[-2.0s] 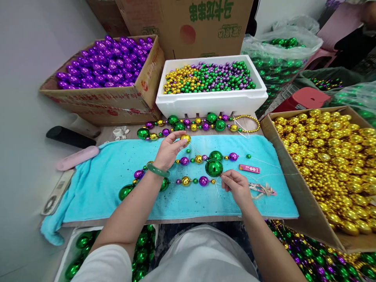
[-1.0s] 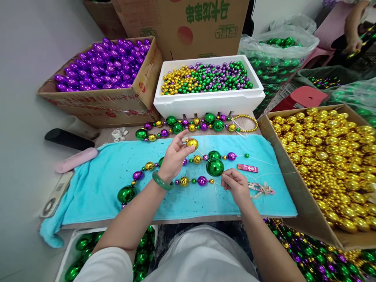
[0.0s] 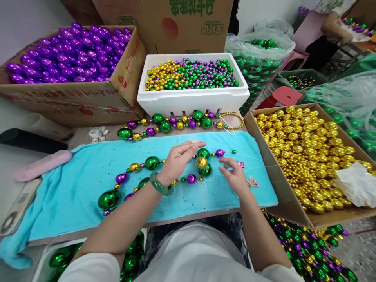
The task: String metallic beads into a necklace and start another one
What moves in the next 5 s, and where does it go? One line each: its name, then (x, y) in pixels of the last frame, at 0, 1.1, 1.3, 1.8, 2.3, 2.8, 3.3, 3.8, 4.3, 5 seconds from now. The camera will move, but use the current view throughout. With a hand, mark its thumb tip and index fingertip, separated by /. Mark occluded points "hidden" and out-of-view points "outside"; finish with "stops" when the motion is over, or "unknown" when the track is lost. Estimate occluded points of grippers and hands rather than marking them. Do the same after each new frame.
large gold bead: (201, 163) (205, 168) (212, 170) (208, 175) (209, 178) (210, 178) (209, 172) (215, 171) (223, 164) (249, 157)
small green bead: hidden hidden hidden (185, 136) (187, 136) (187, 136) (199, 156) (214, 157) (231, 158) (261, 149)
unfinished multicolor bead necklace: (135, 168) (136, 169) (133, 169) (134, 167) (135, 168) (135, 168) (153, 164) (148, 182) (146, 187) (144, 187)
long beading needle: hidden (210, 144) (211, 147) (201, 161) (201, 161) (201, 161) (207, 161) (224, 144) (232, 149) (294, 134)
left hand: (199, 145)/(206, 145) (196, 129)/(197, 133) (183, 151)/(179, 149) (185, 134)/(184, 133) (187, 135)/(185, 133) (188, 136)/(184, 130) (210, 147)/(207, 148) (224, 150)/(222, 149) (227, 178)/(225, 171) (196, 188)/(196, 187)
right hand: (219, 166)/(219, 163) (207, 161)/(206, 163) (212, 164)/(211, 165) (208, 168)/(205, 170) (207, 168)/(204, 170) (207, 168)/(204, 170) (210, 164)/(208, 162) (218, 162)/(218, 165) (238, 152)/(238, 156) (279, 139)/(278, 145)

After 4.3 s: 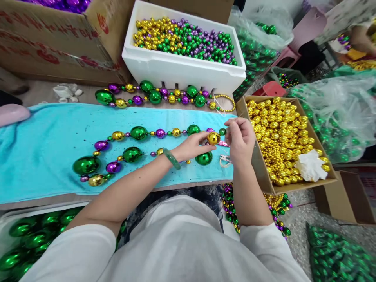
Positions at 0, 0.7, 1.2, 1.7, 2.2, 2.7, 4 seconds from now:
large gold bead: (213, 139) (237, 137) (224, 146) (191, 167) (187, 168) (193, 162) (96, 171)
small green bead: (222, 132) (248, 130) (234, 141) (223, 148) (213, 154) (204, 159) (116, 160)
unfinished multicolor bead necklace: (134, 149) (129, 154) (117, 149) (116, 151) (117, 150) (125, 155) (110, 144)
long beading needle: (226, 119) (282, 113) (255, 127) (269, 121) (293, 110) (349, 84) hidden
left hand: (217, 149)/(215, 143) (184, 161)/(184, 160) (162, 157)/(161, 153) (208, 150)/(210, 140) (200, 148)/(202, 150) (190, 165)/(188, 158) (109, 158)/(112, 154)
right hand: (231, 122)/(230, 126) (268, 114)/(266, 121) (248, 126)/(249, 131) (219, 132)/(217, 134) (218, 132)/(213, 135) (301, 123)/(290, 125) (274, 137)/(273, 137)

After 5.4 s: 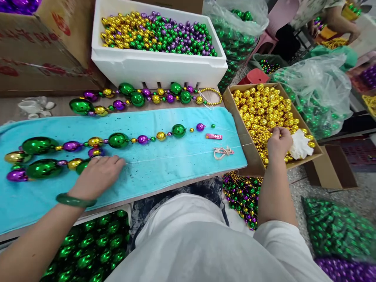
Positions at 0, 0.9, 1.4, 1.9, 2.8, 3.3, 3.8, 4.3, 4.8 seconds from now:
long beading needle: hidden (180, 147) (167, 151) (167, 151) (167, 151) (167, 151) hidden hidden hidden
strand of small gold beads: hidden hidden hidden hidden hidden hidden hidden (271, 158) (240, 151)
left hand: (118, 165)/(121, 171) (152, 172)/(150, 170) (168, 170)/(168, 166) (197, 162)/(198, 151) (161, 149)/(155, 142) (178, 146)/(176, 143) (241, 126)/(241, 112) (250, 145)/(244, 146) (224, 145)/(219, 145)

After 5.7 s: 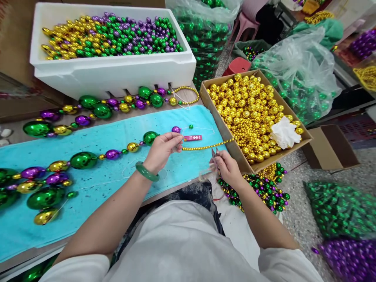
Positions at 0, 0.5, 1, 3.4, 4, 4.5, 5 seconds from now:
small scissors with wrapped handles: (214, 158) (205, 154) (201, 171) (196, 164) stops
strand of small gold beads: (209, 146) (216, 148) (212, 150) hidden (203, 155) (207, 151) (181, 156)
left hand: (186, 137)/(183, 138) (198, 151)/(197, 152) (192, 148)/(191, 149) unknown
right hand: (214, 158)/(212, 162) (205, 155)/(198, 157) (199, 173)/(196, 168) unknown

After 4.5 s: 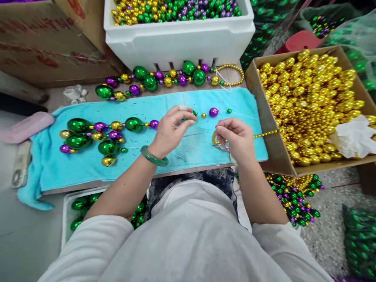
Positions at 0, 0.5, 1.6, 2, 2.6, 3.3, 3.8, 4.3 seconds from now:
strand of small gold beads: (258, 136) (223, 136) (249, 132) stops
left hand: (192, 120)/(195, 121) (181, 133)/(183, 134) (185, 127)/(188, 128) (186, 135)/(186, 137) (200, 125)/(198, 125) (206, 130)/(204, 130) (205, 129)/(204, 131) (210, 135)/(209, 137)
right hand: (215, 126)/(218, 129) (221, 129)/(224, 130) (211, 132)/(213, 135) (210, 133)/(212, 136) (203, 130)/(206, 133) (203, 133)/(205, 136) (205, 130)/(205, 128) (214, 124)/(216, 129)

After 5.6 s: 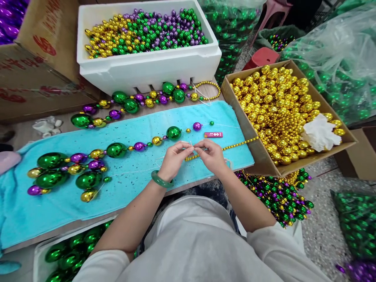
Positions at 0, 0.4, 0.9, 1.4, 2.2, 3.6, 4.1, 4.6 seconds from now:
left hand: (196, 149)/(194, 150) (190, 146)/(192, 150) (193, 147)/(193, 151) (188, 142)/(190, 144) (189, 140)/(189, 141) (191, 141)/(191, 142) (189, 145)/(188, 146) (194, 148)/(193, 151)
right hand: (195, 148)/(194, 150) (195, 146)/(195, 144) (195, 145)/(195, 148) (192, 142)/(192, 145) (191, 142)/(191, 147) (200, 139)/(196, 140) (205, 135)/(201, 131) (194, 138)/(197, 142)

